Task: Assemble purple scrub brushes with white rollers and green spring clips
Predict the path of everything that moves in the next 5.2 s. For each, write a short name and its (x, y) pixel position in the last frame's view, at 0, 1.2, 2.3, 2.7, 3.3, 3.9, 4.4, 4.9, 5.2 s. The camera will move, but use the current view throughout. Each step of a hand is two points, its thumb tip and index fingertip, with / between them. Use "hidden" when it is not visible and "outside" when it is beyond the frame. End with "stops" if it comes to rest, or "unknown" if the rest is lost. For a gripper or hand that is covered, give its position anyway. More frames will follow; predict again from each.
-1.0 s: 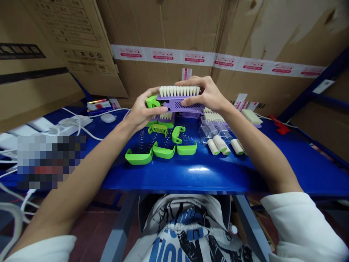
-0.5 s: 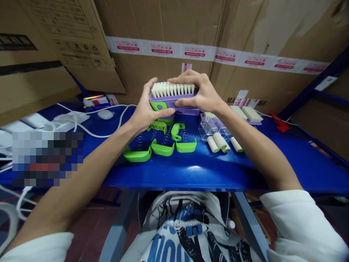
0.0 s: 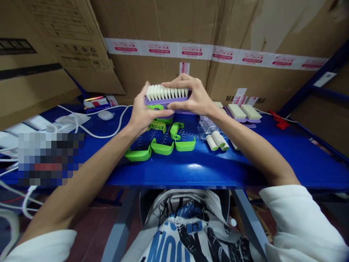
purple scrub brush: (168, 98) (174, 110) (205, 145) (197, 151) (199, 149) (195, 150) (195, 149) (195, 152) (202, 152)
white roller: hidden hidden (252, 111) (212, 122) (204, 125) (198, 126) (198, 126) (199, 126) (205, 125)
left hand: (173, 112)/(158, 82) (183, 128)/(176, 73) (211, 169)/(214, 131) (200, 139)/(198, 119) (207, 143)/(194, 126) (207, 142)/(192, 125) (209, 141)/(194, 126) (206, 142)/(193, 126) (219, 142)/(215, 122)
right hand: (165, 108)/(160, 86) (166, 126)/(155, 99) (250, 115)/(248, 106) (210, 129)/(205, 118) (202, 127)/(196, 121) (196, 130)/(190, 123) (196, 125)/(195, 124) (193, 134)/(191, 120) (201, 134)/(201, 103)

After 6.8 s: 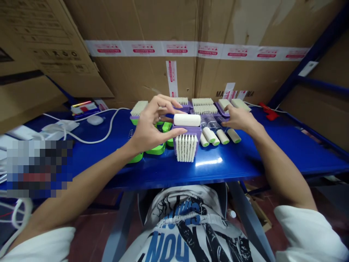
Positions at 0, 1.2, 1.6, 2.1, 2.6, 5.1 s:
purple scrub brush: (187, 143) (196, 135) (185, 103) (174, 111) (171, 110) (171, 111)
green spring clip: hidden hidden (180, 117) (163, 119) (160, 117) (167, 118)
white roller: (187, 120) (203, 111) hidden hidden hidden hidden
left hand: (187, 133)/(174, 114) (176, 122)/(177, 100) (157, 113)/(143, 102) (152, 114)/(138, 105) (146, 119)/(134, 103) unknown
right hand: (222, 123)/(225, 112) (198, 125)/(201, 110) (191, 91)/(192, 76) (183, 117)/(186, 102) (180, 118)/(184, 108) (188, 97)/(183, 89)

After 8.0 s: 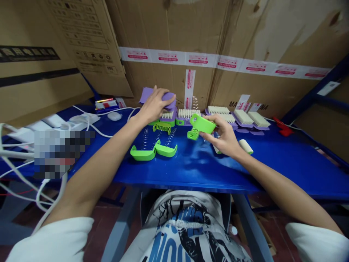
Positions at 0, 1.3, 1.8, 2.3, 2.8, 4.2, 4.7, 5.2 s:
green spring clip: (203, 124) (215, 132) (226, 122) (224, 121) (274, 99) (235, 107) (233, 108) (237, 105)
green spring clip: (193, 134) (197, 128) (192, 124) (193, 125) (185, 118) (198, 153) stops
left hand: (169, 108)/(175, 97) (201, 135)/(204, 110) (196, 138)/(204, 108) (196, 139)/(203, 106) (184, 110)/(195, 117) unknown
right hand: (197, 134)/(200, 122) (210, 126)/(212, 127) (215, 116)/(220, 118) (218, 113)/(217, 115) (254, 98)/(271, 97) (214, 117)/(233, 98) (212, 119)/(230, 97) (218, 113)/(233, 97)

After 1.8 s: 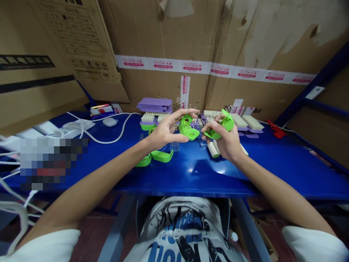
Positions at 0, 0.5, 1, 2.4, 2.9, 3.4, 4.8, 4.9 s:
purple scrub brush: (155, 106) (155, 106) (155, 106) (155, 106) (155, 106) (155, 106) (191, 120) (192, 121)
green spring clip: (221, 126) (219, 125) (264, 103) (229, 112) (227, 113) (230, 109) (217, 124) (218, 126)
green spring clip: (188, 129) (189, 130) (180, 122) (193, 158) stops
left hand: (191, 143)/(198, 113) (191, 144)/(197, 111) (179, 115)/(189, 122) unknown
right hand: (208, 121)/(214, 122) (211, 118)/(211, 120) (245, 103)/(261, 101) (209, 122)/(226, 102) (207, 124)/(224, 102) (212, 117)/(226, 102) (201, 136)/(207, 104) (199, 138)/(208, 104)

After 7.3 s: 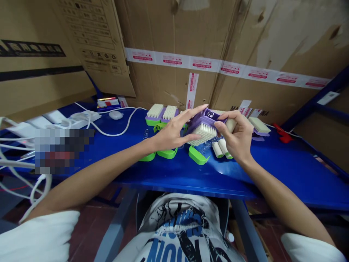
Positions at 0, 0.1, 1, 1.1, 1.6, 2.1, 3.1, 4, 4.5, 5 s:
purple scrub brush: (203, 127) (203, 129) (192, 126) (195, 130) (194, 133) (190, 134) (190, 135) (185, 135) (195, 131) (200, 132)
white roller: (231, 125) (229, 124) (219, 117) (223, 109) (196, 115) (192, 116) (191, 118) (184, 117) (203, 114) (207, 115)
left hand: (202, 141)/(209, 110) (202, 144)/(206, 113) (192, 121)/(190, 113) (192, 123)/(190, 114) (195, 127)/(191, 113) (196, 126)/(192, 112) (197, 124)/(191, 113) (195, 125)/(187, 112) (198, 121)/(208, 111) (197, 116)/(205, 120)

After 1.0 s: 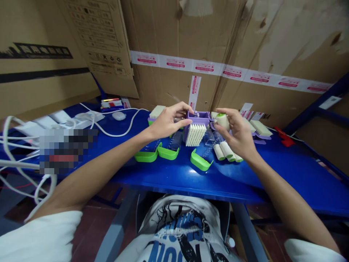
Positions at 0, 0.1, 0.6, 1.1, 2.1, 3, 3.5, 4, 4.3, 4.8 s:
purple scrub brush: (196, 129) (198, 133) (198, 136) (198, 135) (198, 136) (194, 136) (194, 136) (197, 136) (196, 138) (199, 139)
white roller: (222, 121) (227, 113) (202, 118) (201, 116) (201, 117) (197, 117) (203, 118) (205, 119) (205, 119) (208, 120)
left hand: (195, 123)/(193, 115) (195, 125)/(193, 116) (197, 130)/(193, 116) (198, 129)/(194, 115) (200, 127)/(194, 115) (197, 127)/(190, 115) (201, 123)/(211, 114) (200, 119)/(208, 122) (203, 120)/(202, 126) (205, 121)/(204, 124)
right hand: (214, 126)/(215, 109) (216, 120)/(217, 100) (201, 119)/(192, 114) (196, 116)/(195, 110) (198, 116)/(194, 111) (193, 123)/(189, 111) (193, 129)/(202, 105) (196, 130)/(210, 113) (198, 128)/(208, 113) (203, 128)/(213, 123)

